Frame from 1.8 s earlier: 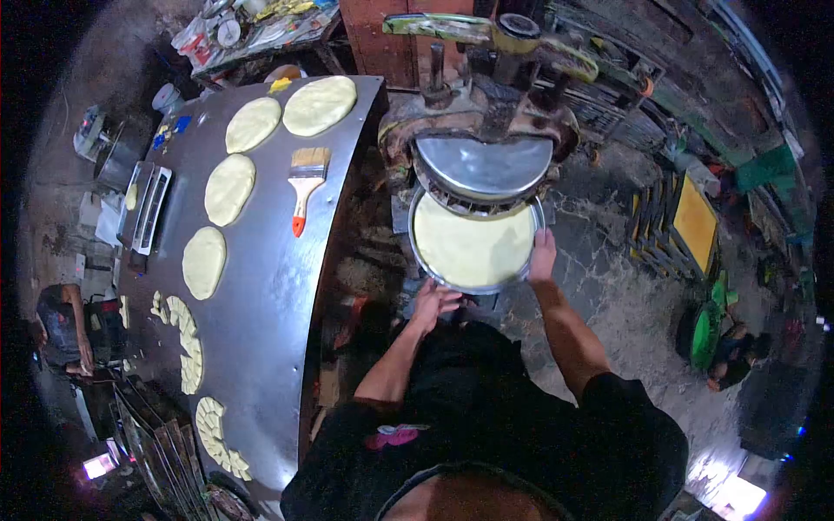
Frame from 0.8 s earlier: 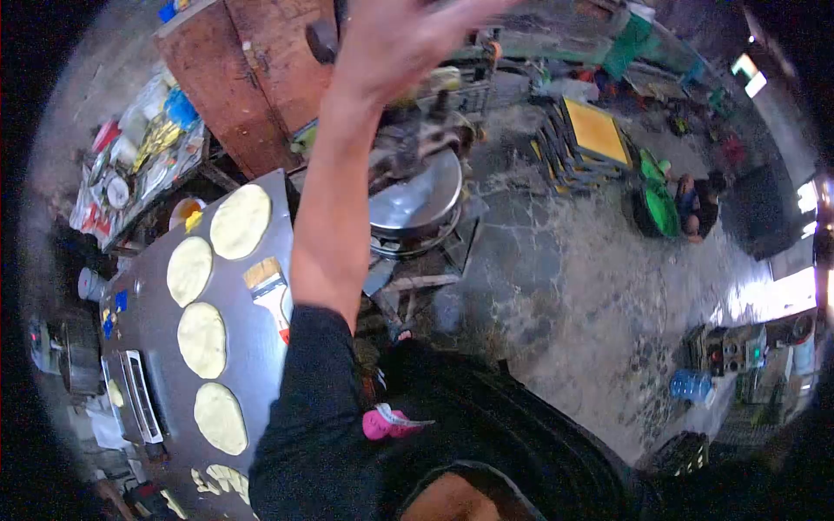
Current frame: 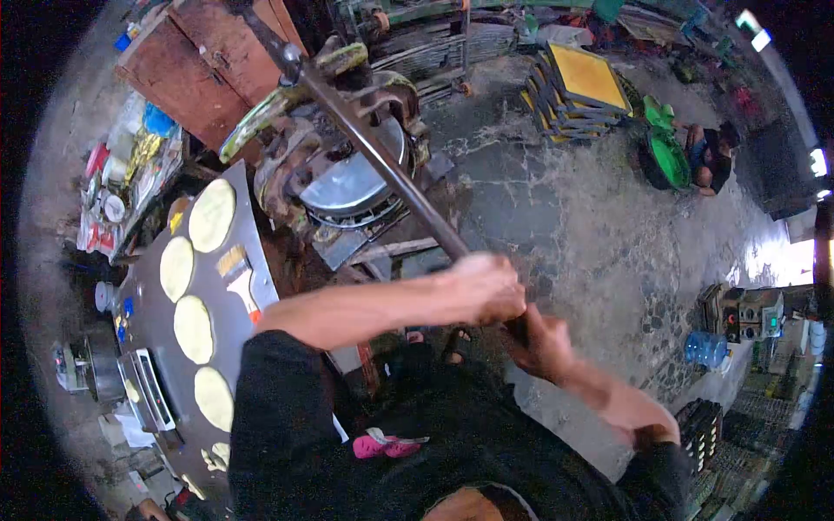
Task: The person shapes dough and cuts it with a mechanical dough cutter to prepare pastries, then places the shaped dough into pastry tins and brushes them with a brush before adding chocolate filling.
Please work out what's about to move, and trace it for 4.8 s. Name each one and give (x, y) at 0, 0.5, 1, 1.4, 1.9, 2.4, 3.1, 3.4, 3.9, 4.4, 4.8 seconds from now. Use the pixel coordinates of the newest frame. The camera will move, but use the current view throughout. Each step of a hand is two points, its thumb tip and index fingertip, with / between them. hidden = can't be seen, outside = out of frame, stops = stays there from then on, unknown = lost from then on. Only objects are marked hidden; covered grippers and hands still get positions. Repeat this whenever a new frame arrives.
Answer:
round metal pan with handle: (361, 219) (361, 219) (361, 219) (361, 219) (361, 219) (361, 219) (496, 268) (509, 306) (481, 295) (351, 269) (174, 82)
dough round cut into pieces: hidden hidden hidden hidden hidden hidden (491, 264) (509, 301) (487, 283) (386, 276) (219, 133)
long metal dough cutter lever: (388, 167) (396, 182) (390, 185) (386, 190) (312, 111) (246, 42) outside hidden hidden hidden hidden
left hand: (502, 311)/(508, 303) (302, 97)/(298, 83) (476, 316)/(475, 311) (475, 298)/(473, 295) unknown
right hand: (506, 336)/(515, 313) (496, 332)/(510, 301) (483, 333)/(499, 315) (479, 319)/(492, 286) unknown

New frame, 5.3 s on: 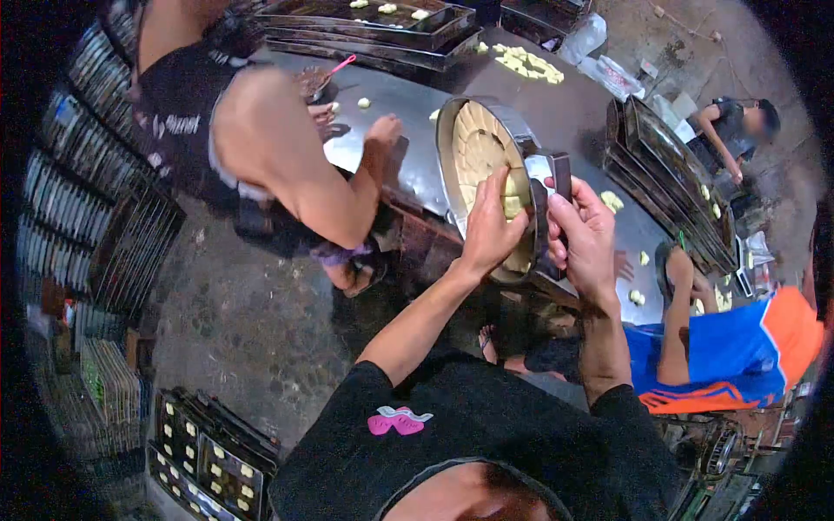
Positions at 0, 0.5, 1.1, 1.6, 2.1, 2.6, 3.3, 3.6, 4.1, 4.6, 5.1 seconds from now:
round metal pan with handle: (493, 186) (488, 125) (452, 134) (446, 126) (452, 97) (448, 99) (497, 97) (496, 130) (542, 357) (638, 471) (702, 429)
dough round cut into pieces: (485, 163) (458, 164) hidden hidden (440, 153) (440, 153) (440, 153) (440, 153) (440, 153) (440, 153) hidden
left hand: (523, 212)/(502, 167) (485, 142)/(485, 143) (424, 167)/(414, 160) (445, 153)/(442, 147) (469, 141)/(471, 138) (462, 127)/(461, 120) (391, 233)/(388, 232) (381, 250)/(378, 252) (467, 311)/(480, 298) (608, 425)/(600, 427) (710, 394)/(709, 391)
right hand: (555, 198)/(546, 183) (494, 152)/(493, 141) (442, 169)/(442, 167) (436, 156)/(438, 154) (456, 104)/(462, 102) (453, 115)/(461, 113) (512, 107)/(513, 112) (531, 143)/(530, 146) (545, 376)/(550, 387) (640, 510)/(636, 509) (701, 471)/(698, 471)

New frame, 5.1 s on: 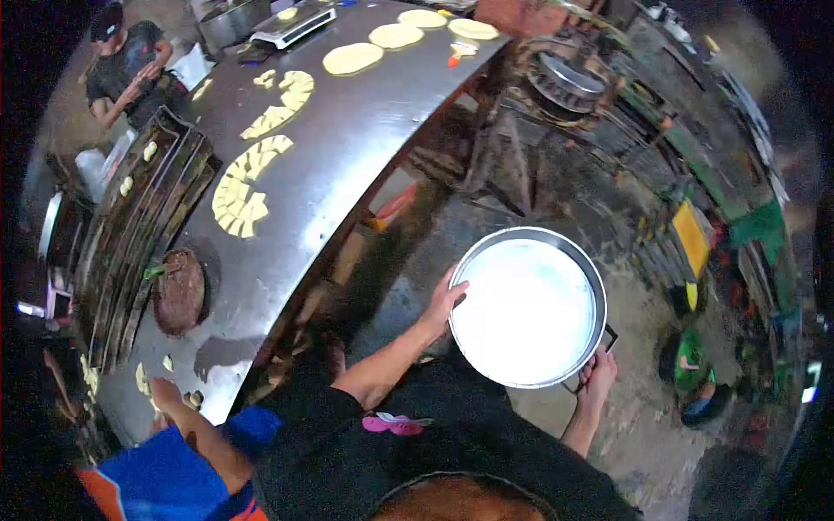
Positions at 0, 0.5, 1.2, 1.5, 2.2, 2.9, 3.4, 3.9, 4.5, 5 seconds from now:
round metal pan with handle: (528, 307) (393, 143) (367, 131) (368, 120) (373, 115) (363, 118) (365, 99) (349, 80) stops
flat dough round: (473, 29) (473, 29) (473, 29) (473, 29) (473, 29) (473, 29) (473, 29) (473, 32) (475, 30) (431, 2)
brush with orange-tipped handle: (460, 51) (460, 51) (456, 53) (404, 109) (404, 97) (344, 101) (437, 56) stops
left hand: (469, 285)/(465, 265) (349, 151)/(332, 146) (319, 139)/(308, 144) (320, 126)/(314, 130) (319, 120)/(315, 125) (310, 126)/(310, 130) (332, 73)/(324, 72) (457, 19)/(455, 17) (468, 15)/(467, 19) outside/(414, 1)
right hand: (601, 344)/(596, 354) (459, 125)/(463, 136) (441, 37)/(442, 39) (414, 91)/(406, 93) (402, 77)/(401, 80) (354, 90)/(344, 90) (433, 53)/(429, 52) (474, 19)/(474, 16) (476, 19)/(474, 22) outside

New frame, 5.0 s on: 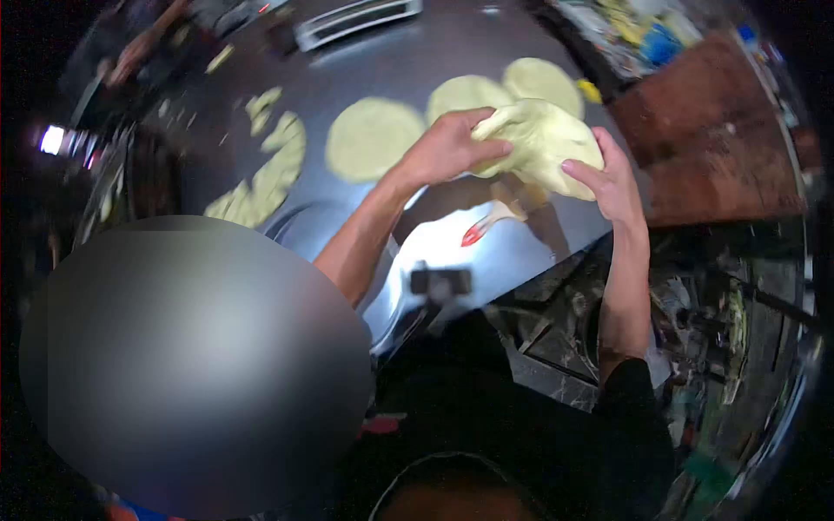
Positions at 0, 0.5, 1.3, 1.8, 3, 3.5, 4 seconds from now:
round metal pan with handle: (319, 241) (319, 241) (350, 323) (364, 320) (368, 306) (372, 313) (355, 306)
flat dough round: (541, 146) (323, 290) (353, 318) (363, 316) (369, 307) (373, 312) (357, 303)
left hand: (503, 147)/(503, 133) (289, 280)/(260, 253) (342, 325)/(324, 296) (353, 302)/(337, 272) (353, 296)/(336, 264) (360, 295)/(348, 260) (330, 293)/(318, 263)
right hand: (563, 163)/(570, 137) (324, 251)/(329, 222) (326, 280)/(331, 255) (364, 296)/(372, 262) (369, 253)/(370, 244) (366, 285)/(367, 260) (352, 278)/(354, 243)

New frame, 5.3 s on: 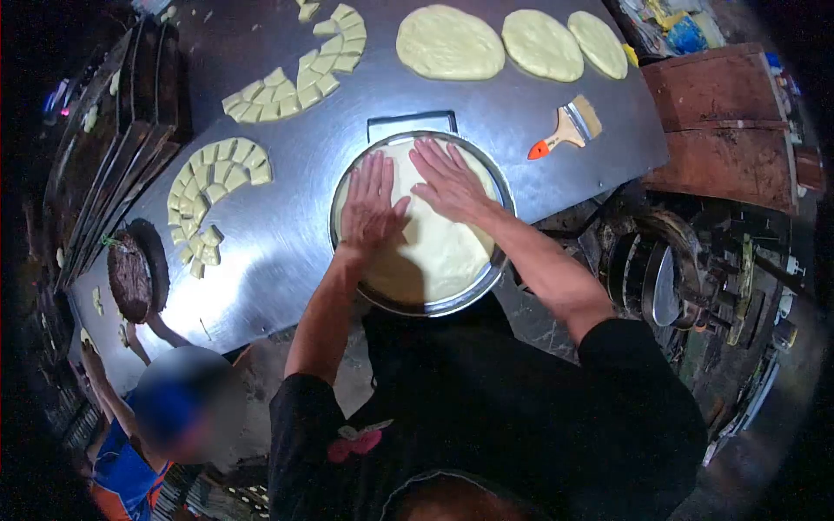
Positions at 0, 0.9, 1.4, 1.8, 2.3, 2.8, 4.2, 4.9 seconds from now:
round metal pan with handle: (422, 223) (423, 218) (411, 227) (423, 229) (411, 219) (415, 224) (415, 245) (420, 231)
flat dough round: (421, 221) (421, 217) (410, 229) (420, 229) (410, 220) (415, 226) (413, 247) (419, 233)
left hand: (407, 197)/(389, 160) (331, 179)/(318, 167) (325, 205)/(323, 179) (333, 225)/(319, 205) (331, 191)/(333, 174) (389, 202)/(382, 171) (408, 210)/(408, 181) (386, 223)/(366, 194)
right hand: (417, 189)/(417, 154) (355, 217)/(353, 179) (376, 200)/(367, 162) (404, 193)/(398, 156) (351, 252)/(334, 214) (393, 183)/(391, 155) (406, 213)/(413, 170) (409, 191)/(411, 155)

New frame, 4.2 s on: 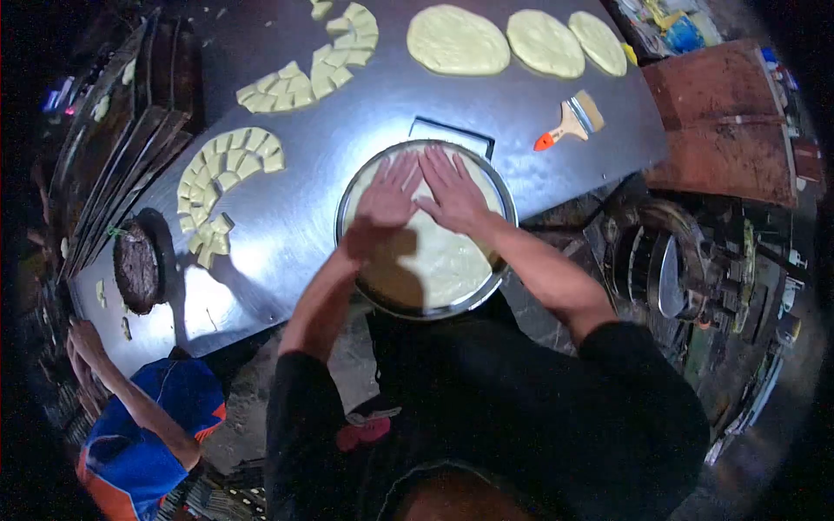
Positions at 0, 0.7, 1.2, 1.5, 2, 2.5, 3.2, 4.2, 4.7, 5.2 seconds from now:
round metal pan with handle: (426, 229) (429, 217) (438, 213) (433, 214) (437, 191) (435, 198) (428, 190) (584, 281) (628, 284) (630, 273)
flat dough round: (425, 231) (430, 217) (442, 211) (440, 213) (441, 193) (442, 197) (450, 197) (608, 296) hidden hidden
long metal dough cutter lever: hidden hidden (780, 262) (780, 262) (780, 262) (780, 262) (780, 262) (780, 262) (780, 262) (789, 329)
left hand: (419, 195)/(419, 167) (398, 209)/(379, 179) (440, 180)/(442, 144) (435, 182)/(427, 150) (359, 172)/(353, 156) (368, 189)/(360, 157) (382, 273)/(391, 298) (590, 305)/(579, 303) (666, 274)/(656, 274) (790, 341)/(803, 327)
right hand: (418, 197)/(425, 156) (422, 175)/(422, 142) (458, 171)/(465, 143) (452, 183)/(461, 148) (406, 185)/(402, 149) (428, 156)/(436, 128) (520, 209)/(532, 191) (611, 333)/(604, 329) unknown

